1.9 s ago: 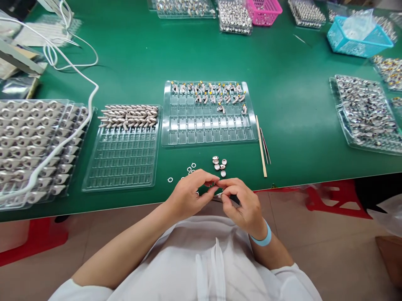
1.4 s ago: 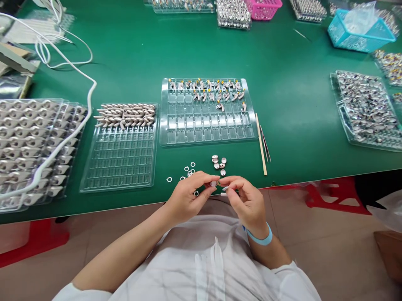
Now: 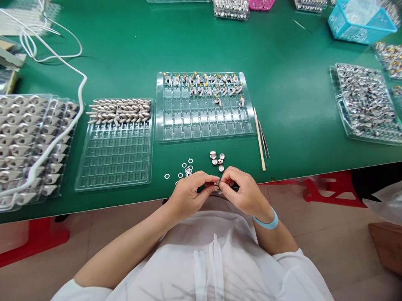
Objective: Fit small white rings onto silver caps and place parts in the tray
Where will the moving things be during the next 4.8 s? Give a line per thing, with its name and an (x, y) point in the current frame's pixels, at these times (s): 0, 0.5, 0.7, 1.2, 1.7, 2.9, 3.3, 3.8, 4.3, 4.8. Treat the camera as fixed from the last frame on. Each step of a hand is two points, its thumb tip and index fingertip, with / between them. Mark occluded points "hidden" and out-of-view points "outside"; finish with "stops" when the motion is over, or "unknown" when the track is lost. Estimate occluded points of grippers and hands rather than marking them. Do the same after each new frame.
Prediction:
left hand: (215, 186)/(221, 182) (215, 188)/(220, 182) (214, 181)/(214, 176) (215, 178)/(216, 175) (213, 181)/(213, 179) (218, 183)/(219, 181) (218, 187)/(221, 178) (215, 187)/(223, 184) (215, 190)/(226, 188) (219, 188)/(220, 181)
right hand: (224, 184)/(224, 190) (222, 183)/(225, 188) (219, 184)/(221, 174) (221, 184)/(219, 177) (221, 185)/(218, 178) (222, 186)/(223, 189) (222, 184)/(223, 184) (220, 186)/(223, 185) (221, 190)/(225, 187) (224, 186)/(224, 177)

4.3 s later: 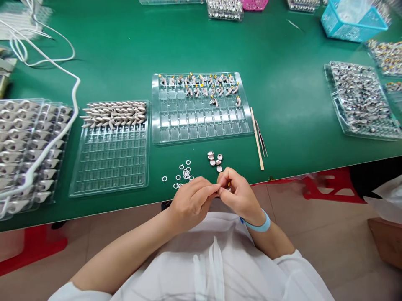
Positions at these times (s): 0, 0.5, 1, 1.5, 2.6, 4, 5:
small silver cap part with yellow tab: (220, 188) (219, 183) (222, 184) (219, 182) (220, 185) (239, 193) (242, 189)
left hand: (214, 192)/(224, 189) (218, 189)/(218, 182) (221, 185)/(221, 181) (218, 185)/(217, 183) (217, 190)/(218, 183) (241, 193)/(244, 186) (244, 188)/(246, 183)
right hand: (220, 191)/(224, 188) (223, 187)/(222, 178) (223, 189)/(222, 174) (221, 188)/(217, 179) (223, 186)/(223, 188) (244, 192)/(241, 197) (246, 185)/(246, 194)

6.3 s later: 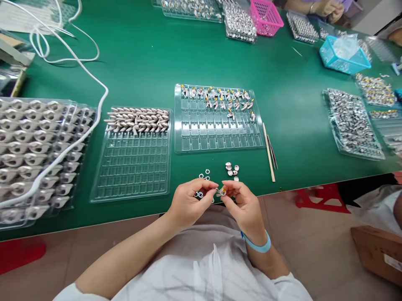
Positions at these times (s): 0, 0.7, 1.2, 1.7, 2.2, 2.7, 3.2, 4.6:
small silver cap part with yellow tab: (221, 191) (245, 195) (243, 191) (240, 193) (237, 188) (240, 187) (239, 189) (238, 195)
left hand: (214, 190)/(217, 189) (242, 199)/(240, 196) (243, 195)/(244, 189) (242, 195)/(240, 190) (238, 190)/(237, 186) (239, 188)/(239, 183) (240, 190)/(240, 185) (237, 196)/(241, 192)
right hand: (224, 197)/(224, 184) (249, 198)/(253, 188) (246, 196)/(248, 188) (244, 196)/(242, 191) (243, 192)/(242, 191) (247, 191)/(243, 191) (247, 193)/(244, 191) (243, 193)/(244, 195)

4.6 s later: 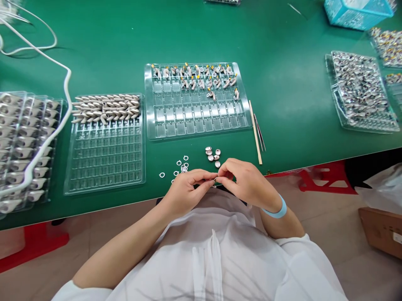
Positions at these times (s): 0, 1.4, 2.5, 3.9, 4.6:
right hand: (221, 178)/(222, 180) (220, 184)/(209, 181) (217, 177)/(216, 179) stops

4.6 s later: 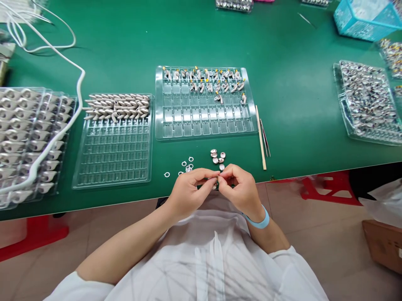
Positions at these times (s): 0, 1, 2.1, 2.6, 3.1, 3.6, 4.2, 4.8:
left hand: (216, 181)/(222, 177) (217, 172)/(220, 170) (219, 182)/(222, 179) (218, 182)/(221, 181) (217, 181)/(220, 180) (219, 182)/(218, 181) (216, 184)/(217, 182) (215, 183)/(216, 182)

